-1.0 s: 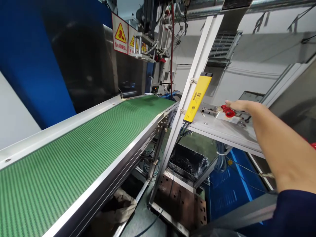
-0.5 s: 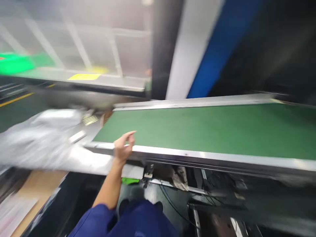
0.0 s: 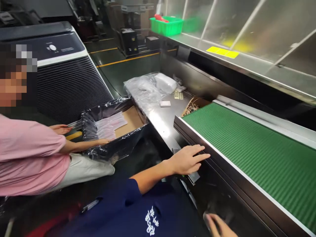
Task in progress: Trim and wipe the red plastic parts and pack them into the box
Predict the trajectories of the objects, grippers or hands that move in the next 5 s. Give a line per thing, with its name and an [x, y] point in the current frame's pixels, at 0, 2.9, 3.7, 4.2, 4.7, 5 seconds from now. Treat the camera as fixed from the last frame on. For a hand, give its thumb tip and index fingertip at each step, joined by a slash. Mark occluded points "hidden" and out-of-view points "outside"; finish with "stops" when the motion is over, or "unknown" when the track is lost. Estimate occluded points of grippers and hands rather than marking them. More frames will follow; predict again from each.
red plastic housing with black grip: hidden hidden hidden [155, 137] [157, 137] [159, 145]
left hand: [200, 166]/[207, 158] [171, 157]/[170, 155] [174, 142]/[176, 141] [157, 136]/[161, 131] [160, 134]/[161, 136] [139, 127]/[155, 131]

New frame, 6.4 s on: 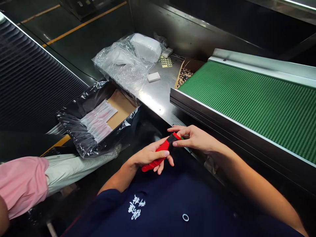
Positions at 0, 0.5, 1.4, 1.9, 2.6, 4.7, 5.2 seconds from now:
red plastic housing with black grip: [161, 152] [162, 154] [163, 153] [139, 147] [131, 124] hidden hidden
left hand: [170, 152]/[173, 136] [171, 153]/[174, 138] [171, 153]/[175, 139] [145, 143]/[150, 131] [134, 119]/[136, 108] unknown
right hand: [171, 146]/[173, 146] [172, 143]/[176, 150] [178, 142]/[178, 144] [165, 130]/[160, 135] [140, 110]/[142, 103] unknown

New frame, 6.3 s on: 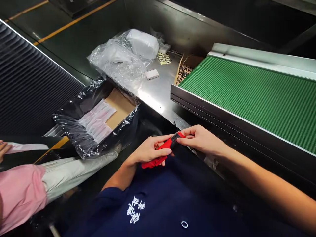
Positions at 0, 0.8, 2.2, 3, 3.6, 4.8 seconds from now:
red plastic housing with black grip: [162, 150] [155, 153] [160, 149] [166, 153] [165, 157] [170, 157]
left hand: [173, 152]/[175, 135] [165, 154]/[163, 136] [168, 142]/[168, 133] [174, 156]/[172, 136] [173, 159]/[173, 138] [176, 164]/[176, 141]
right hand: [175, 143]/[180, 147] [169, 143]/[173, 146] [182, 133]/[182, 138] [176, 149]/[179, 131] [177, 154]/[175, 147] [182, 153]/[185, 156]

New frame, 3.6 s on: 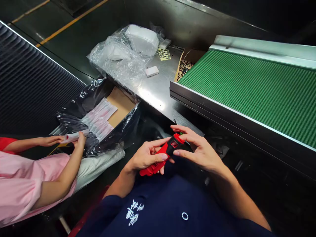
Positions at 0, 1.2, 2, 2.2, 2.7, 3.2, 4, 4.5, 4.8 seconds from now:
red plastic housing with black grip: [162, 155] [167, 155] [166, 148] [166, 150] stops
left hand: [169, 158]/[171, 137] [173, 162]/[174, 139] [171, 155]/[171, 136] [172, 155]/[172, 136] [172, 158]/[173, 138] [174, 153]/[171, 136] [176, 152]/[171, 134] stops
right hand: [173, 153]/[172, 146] [179, 151]/[182, 154] [179, 144]/[176, 145] [181, 144]/[178, 144] [179, 147]/[176, 149] [182, 143]/[177, 139] [180, 134]/[172, 129] [178, 138]/[171, 127] [172, 139]/[170, 127]

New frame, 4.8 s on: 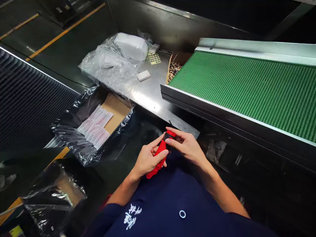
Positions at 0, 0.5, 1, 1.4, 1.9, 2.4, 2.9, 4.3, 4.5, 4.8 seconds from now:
red plastic housing with black grip: [160, 153] [159, 155] [162, 155] [161, 156] [159, 150] [156, 133] [170, 140] [72, 120] [84, 117] [111, 123]
white sponge block: [144, 76] [144, 76] [144, 76] [144, 76] [144, 76] [144, 76] [144, 76] hidden [109, 101] [117, 99]
left hand: [170, 151]/[164, 134] [170, 154]/[166, 136] [170, 158]/[168, 137] [169, 159]/[167, 138] [167, 147]/[165, 134] [154, 132]/[157, 123] [158, 152]/[157, 132] [67, 120]/[82, 119] [79, 119]/[92, 115] [104, 124]/[112, 116]
right hand: [166, 141]/[164, 129] [171, 138]/[164, 132] [174, 148]/[172, 145] [173, 147]/[172, 149] [177, 139]/[178, 134] [159, 153]/[157, 145] [180, 141]/[172, 140] unknown

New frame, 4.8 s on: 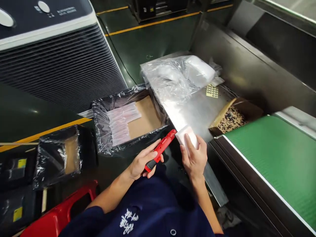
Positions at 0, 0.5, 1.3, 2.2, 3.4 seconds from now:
red plastic housing with black grip: [160, 149] [174, 170] [175, 162] [179, 172] [177, 163]
white sponge block: [187, 139] [201, 189] [188, 190] [225, 176] [224, 177]
left hand: [157, 151]/[161, 139] [176, 171]/[177, 154] [174, 163]/[178, 153] [177, 174]/[181, 157] [179, 178]/[178, 156]
right hand: [181, 146]/[183, 135] [186, 182]/[184, 173] [181, 180]/[179, 170] [205, 168]/[206, 158] [212, 173]/[225, 162]

